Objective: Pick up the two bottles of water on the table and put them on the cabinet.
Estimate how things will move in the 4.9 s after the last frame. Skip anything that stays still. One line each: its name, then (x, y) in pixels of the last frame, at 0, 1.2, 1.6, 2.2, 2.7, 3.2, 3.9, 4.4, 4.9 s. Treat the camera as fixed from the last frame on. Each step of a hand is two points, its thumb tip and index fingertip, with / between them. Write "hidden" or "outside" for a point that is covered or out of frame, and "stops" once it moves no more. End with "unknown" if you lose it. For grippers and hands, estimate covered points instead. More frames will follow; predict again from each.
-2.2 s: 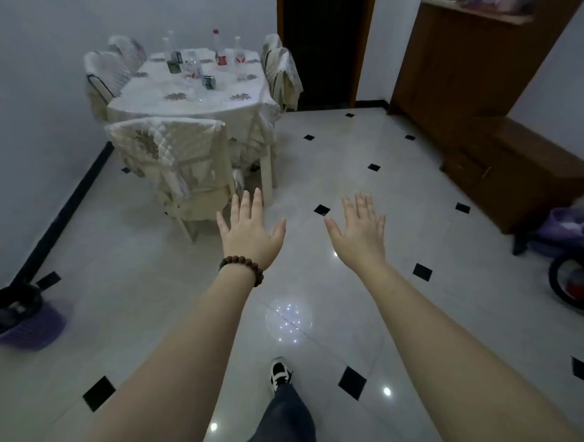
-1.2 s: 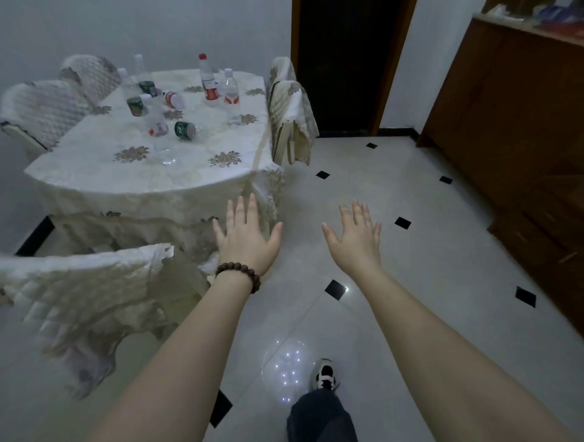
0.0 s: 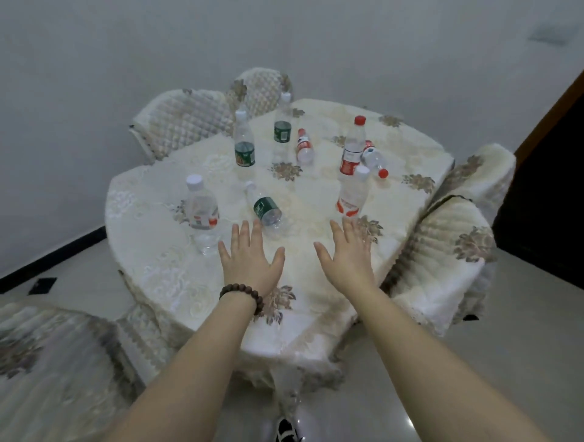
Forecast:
clear water bottle with white cap and red-white label: (202, 215) (237, 191) (289, 176) (346, 147) (518, 167) outside hidden hidden hidden
clear water bottle with white cap and red-white label: (351, 198) (351, 198) (349, 199) (405, 165) outside outside hidden hidden hidden
left hand: (279, 245)/(253, 217) (260, 185)/(232, 180) (309, 175)/(282, 165) (366, 151)/(342, 133) (544, 179)/(519, 149) outside unknown
right hand: (318, 240)/(334, 219) (329, 216)/(333, 197) (340, 206)/(371, 174) (397, 163)/(420, 149) outside unknown

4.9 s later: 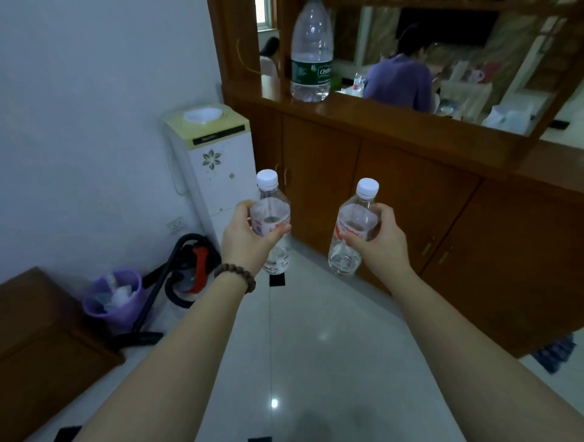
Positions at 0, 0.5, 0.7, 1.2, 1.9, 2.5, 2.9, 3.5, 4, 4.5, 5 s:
clear water bottle with white cap and red-white label: (271, 221) (294, 161) (308, 126) (335, 84) (349, 92) (347, 92) (347, 92) (347, 92) hidden hidden hidden
clear water bottle with white cap and red-white label: (354, 227) (356, 150) (364, 116) (373, 73) (367, 77) (366, 77) (366, 77) (366, 77) hidden hidden hidden
left hand: (289, 225)/(263, 207) (305, 147)/(289, 134) (319, 110)/(305, 98) (341, 64)/(330, 56) (349, 68)/(339, 60) (343, 81)/(334, 69) (352, 98)/(349, 86) (379, 159)/(395, 148) (376, 279)/(423, 278) outside unknown
right hand: (340, 232)/(366, 205) (345, 148)/(366, 133) (353, 113)/(373, 100) (363, 69)/(381, 59) (356, 70)/(378, 60) (358, 81)/(377, 77) (366, 97)/(385, 93) (394, 171)/(422, 180) (347, 327)/(358, 380) outside unknown

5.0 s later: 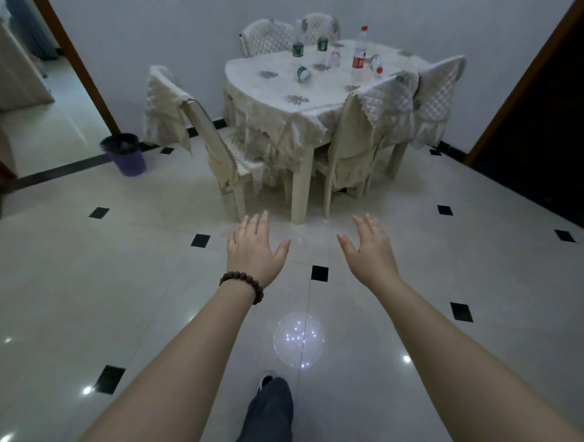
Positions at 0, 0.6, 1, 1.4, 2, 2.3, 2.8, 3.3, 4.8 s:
clear water bottle with white cap and green label: (302, 73) (302, 73) (302, 73) (302, 73) (302, 73) (302, 73) (305, 71) (328, 51) (337, 36)
clear water bottle with red cap and red label: (360, 49) (360, 49) (360, 49) (360, 49) (360, 49) (360, 49) (360, 49) (360, 49) (364, 38)
left hand: (285, 236)/(263, 209) (283, 138)/(268, 122) (297, 109)/(285, 96) (319, 82)/(308, 72) (308, 70)/(298, 63) (310, 63)/(298, 59) (315, 72)/(300, 74) (335, 57)/(323, 52) (343, 45)/(331, 36)
right hand: (341, 232)/(356, 214) (320, 139)/(334, 132) (328, 113)/(340, 108) (343, 78)/(351, 76) (330, 69)/(336, 67) (328, 63)/(335, 62) (332, 67)/(338, 65) (351, 52)/(366, 49) (358, 40)/(369, 35)

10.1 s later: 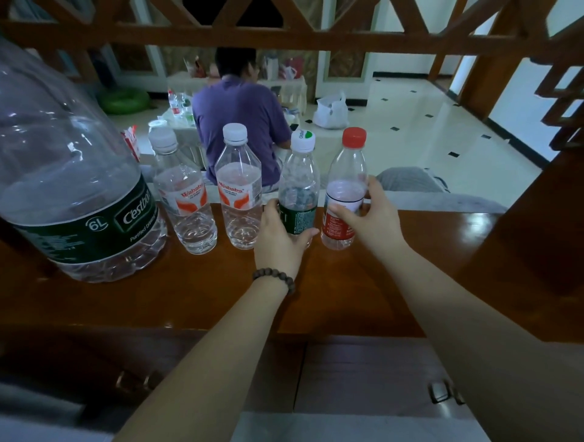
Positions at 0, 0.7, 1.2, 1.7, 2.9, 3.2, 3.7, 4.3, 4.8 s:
left hand: (319, 227)/(282, 198) (347, 274)/(306, 233) outside unknown
right hand: (330, 204)/(353, 175) (404, 263)/(427, 226) outside unknown

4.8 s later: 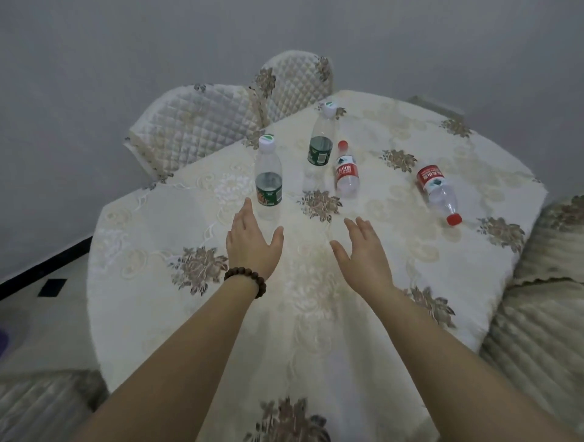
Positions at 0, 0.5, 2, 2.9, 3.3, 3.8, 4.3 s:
clear water bottle with white cap and green label: (268, 180) (269, 173) (289, 160) (398, 329) outside hidden hidden
clear water bottle with white cap and green label: (320, 144) (320, 144) (361, 151) (553, 413) outside hidden hidden
left hand: (278, 225)/(244, 198) (290, 184)/(249, 166) (310, 179)/(281, 157) (422, 385)/(387, 323) outside unknown
right hand: (335, 239)/(349, 217) (327, 202)/(336, 186) (346, 159)/(368, 137) (508, 422)/outside unknown

